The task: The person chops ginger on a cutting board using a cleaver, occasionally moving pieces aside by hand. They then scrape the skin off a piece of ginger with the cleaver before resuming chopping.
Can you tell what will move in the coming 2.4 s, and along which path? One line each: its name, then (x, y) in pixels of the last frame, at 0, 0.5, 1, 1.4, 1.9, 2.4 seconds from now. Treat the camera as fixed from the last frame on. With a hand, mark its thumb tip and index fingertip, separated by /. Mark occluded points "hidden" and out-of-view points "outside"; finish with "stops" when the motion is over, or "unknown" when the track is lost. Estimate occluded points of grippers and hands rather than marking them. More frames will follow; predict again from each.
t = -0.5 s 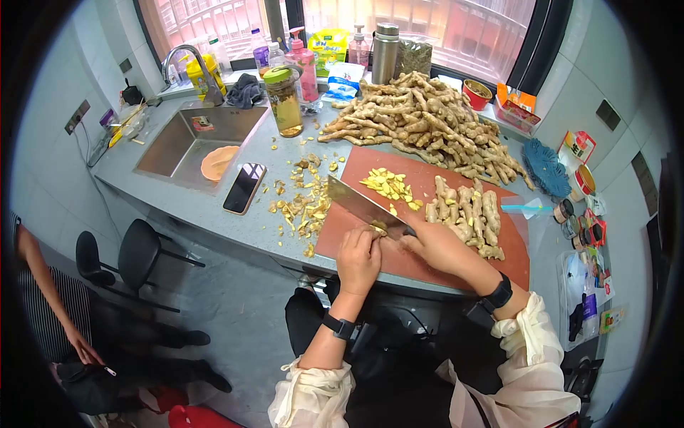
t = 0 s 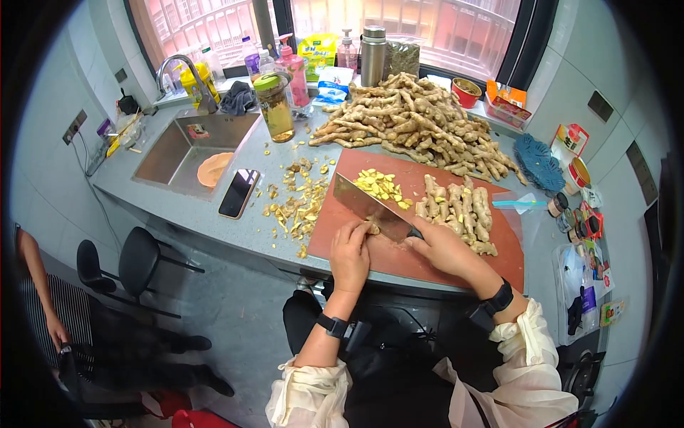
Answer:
steel cleaver with dark handle: (374, 211) (378, 214) (377, 217) (370, 212) (358, 209) (368, 211)
right hand: (408, 241)/(410, 223) (412, 244)/(413, 227) (414, 249)/(416, 233) (408, 244)/(409, 223) (391, 239)/(398, 226) (403, 242)/(404, 221)

